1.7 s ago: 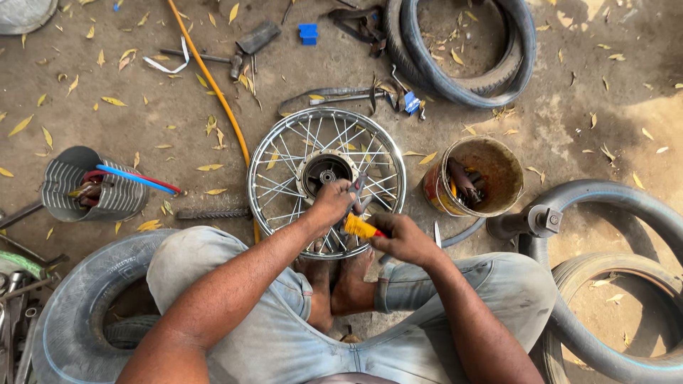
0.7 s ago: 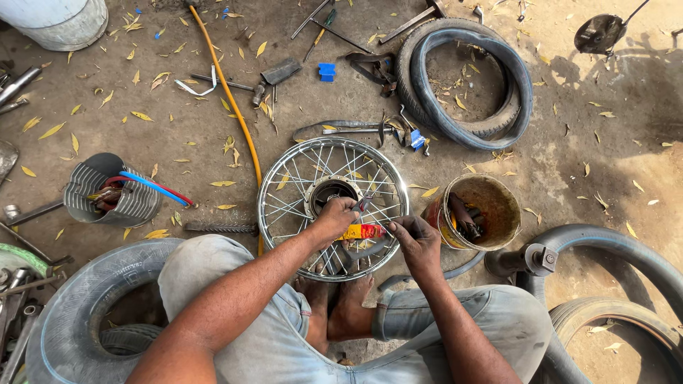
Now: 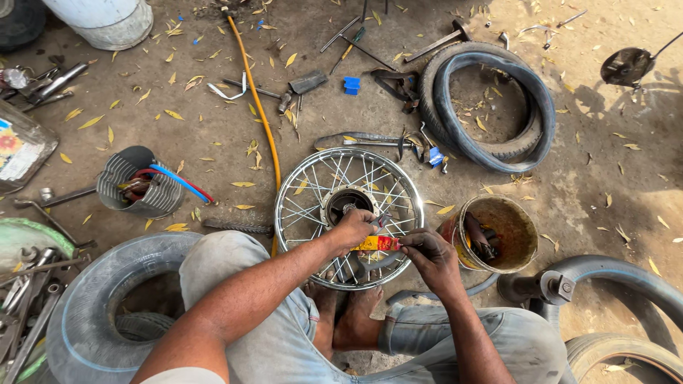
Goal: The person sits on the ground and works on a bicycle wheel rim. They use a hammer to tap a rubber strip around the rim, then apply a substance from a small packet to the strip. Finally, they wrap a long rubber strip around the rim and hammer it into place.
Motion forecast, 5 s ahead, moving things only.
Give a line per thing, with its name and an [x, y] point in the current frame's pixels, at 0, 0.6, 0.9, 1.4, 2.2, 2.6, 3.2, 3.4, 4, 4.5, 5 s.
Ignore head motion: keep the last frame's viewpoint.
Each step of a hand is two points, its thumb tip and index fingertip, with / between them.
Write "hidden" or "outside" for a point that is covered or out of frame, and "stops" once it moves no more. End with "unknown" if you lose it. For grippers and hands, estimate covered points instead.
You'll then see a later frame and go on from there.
yellow and red glue tube: [377, 244] [372, 248] [481, 239] [479, 216] stops
long dark rubber strip: [376, 225] [373, 229] [357, 222] [376, 227] [375, 235] [379, 238] [378, 240] [378, 245] stops
left hand: [379, 226]/[382, 226] [375, 217]/[377, 214] [363, 210]/[368, 211] [384, 217]/[396, 209] [378, 230]/[390, 217] [375, 233]/[385, 223] [384, 231]/[394, 225] [385, 236]/[394, 230] [377, 237]/[395, 219] [376, 238]/[396, 216] [379, 246]/[402, 227]
right hand: [402, 250]/[401, 242] [402, 246]/[403, 238] [497, 239]/[507, 234] [393, 268]/[399, 222] [385, 265]/[399, 219] [388, 260]/[402, 217] [395, 244]/[399, 226] [398, 245]/[401, 232] [389, 250]/[391, 223] [391, 249]/[386, 227] [393, 249]/[391, 229]

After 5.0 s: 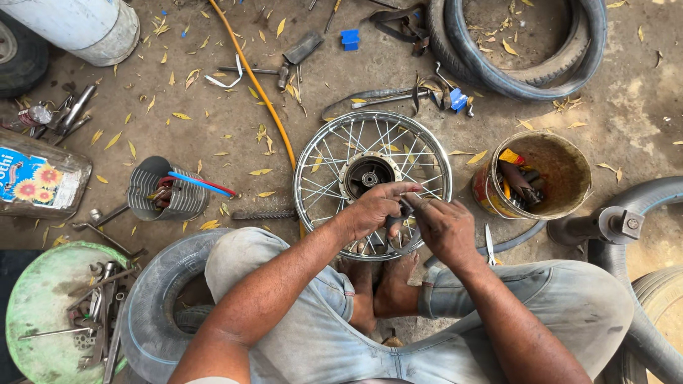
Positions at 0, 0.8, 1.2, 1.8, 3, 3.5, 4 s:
long dark rubber strip: [396, 217] [403, 212] [403, 203] [408, 182] [471, 244] [576, 342] [508, 317]
left hand: [399, 213]/[423, 188] [395, 217]/[417, 186] [394, 209]/[413, 177] [403, 189]/[425, 154] [422, 250]/[466, 219] [487, 328]/[545, 305] [443, 309]/[491, 286]
right hand: [414, 214]/[409, 194] [435, 197]/[462, 217] [444, 190]/[463, 210] [443, 183]/[457, 201] [432, 193]/[444, 196] [458, 191]/[463, 185] [440, 207]/[449, 203]

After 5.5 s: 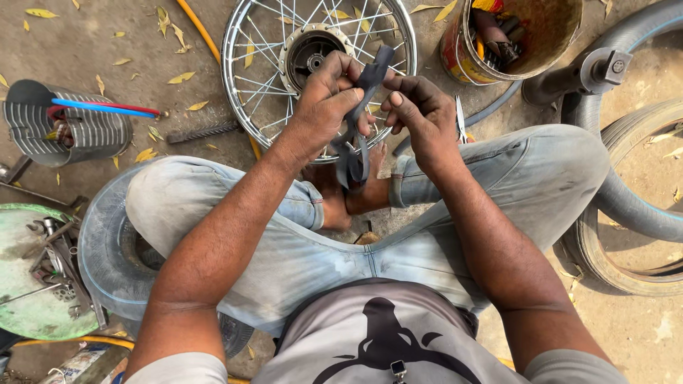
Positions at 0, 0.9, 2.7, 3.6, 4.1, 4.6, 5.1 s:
long dark rubber strip: [356, 115] [368, 128] [363, 133] [359, 137] [351, 150] [359, 146] [344, 129]
reddish-brown sandpaper roll: [490, 29] hidden hidden [515, 19] [428, 78] [457, 54] [485, 31]
left hand: [360, 92]/[362, 80] [374, 106]/[389, 90] [361, 89]/[365, 86] [372, 85]/[381, 80] [371, 101]/[368, 108] [378, 90]/[365, 108] [343, 66]/[357, 49]
right hand: [394, 96]/[389, 88] [406, 90]/[405, 79] unknown

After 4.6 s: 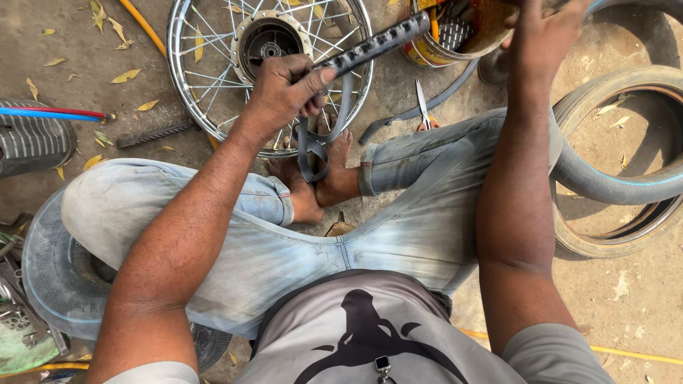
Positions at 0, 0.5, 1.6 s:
long dark rubber strip: [318, 133] [301, 117] [311, 129]
black metal pipe: [368, 49] [379, 61] [344, 78]
reddish-brown sandpaper roll: [407, 31] [433, 7] hidden
left hand: [331, 73]/[320, 94] [293, 50]/[306, 32] [335, 89]/[329, 62]
right hand: outside [371, 85]/[393, 68] [363, 96]/[369, 73]

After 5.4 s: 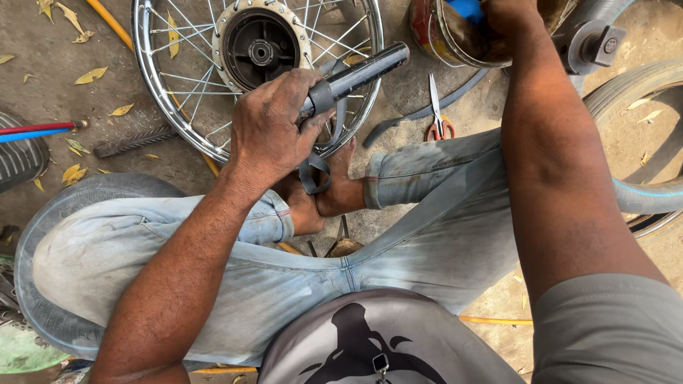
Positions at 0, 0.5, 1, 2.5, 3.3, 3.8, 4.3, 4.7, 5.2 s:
long dark rubber strip: [322, 144] [324, 132] [312, 143] [291, 153] [291, 151] [287, 152] [281, 162] [283, 152] [280, 160]
black metal pipe: [350, 81] [363, 76] [340, 54] [311, 18] [304, 6] [299, 3] [299, 8] [286, 11] [294, 20]
grey metal rod: hidden hidden hidden [376, 127] [416, 121] [317, 72] [306, 81] [321, 65] [295, 85]
left hand: [335, 113]/[318, 78] [340, 112]/[325, 75] [322, 86]/[305, 66] [295, 62]/[271, 52] [288, 56]/[264, 41] [280, 49]/[261, 30] [269, 50]/[245, 19] [262, 39]/[247, 27] [262, 44]/[244, 31]

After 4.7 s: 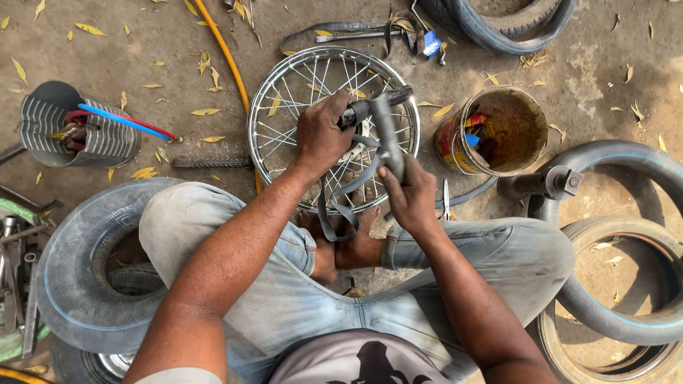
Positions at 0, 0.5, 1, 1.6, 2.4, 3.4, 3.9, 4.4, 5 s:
grey metal rod: [388, 139] [370, 145] [450, 156] [440, 144] [403, 128] [448, 154] [404, 136] [377, 136] [372, 143]
left hand: [356, 116]/[353, 106] [354, 119]/[352, 107] [355, 118]/[349, 105] [353, 122]/[345, 105] [351, 115]/[343, 104] [352, 123]/[345, 109] [356, 132]/[348, 114] [359, 127]/[350, 109] [360, 125]/[350, 107]
right hand: [381, 169]/[389, 169] [377, 171]/[389, 167] [393, 164]/[400, 164] [399, 166]/[405, 164] [391, 164]/[402, 161] [399, 165]/[407, 163] [394, 166]/[404, 166] [392, 164]/[400, 164] [386, 169]/[393, 171]

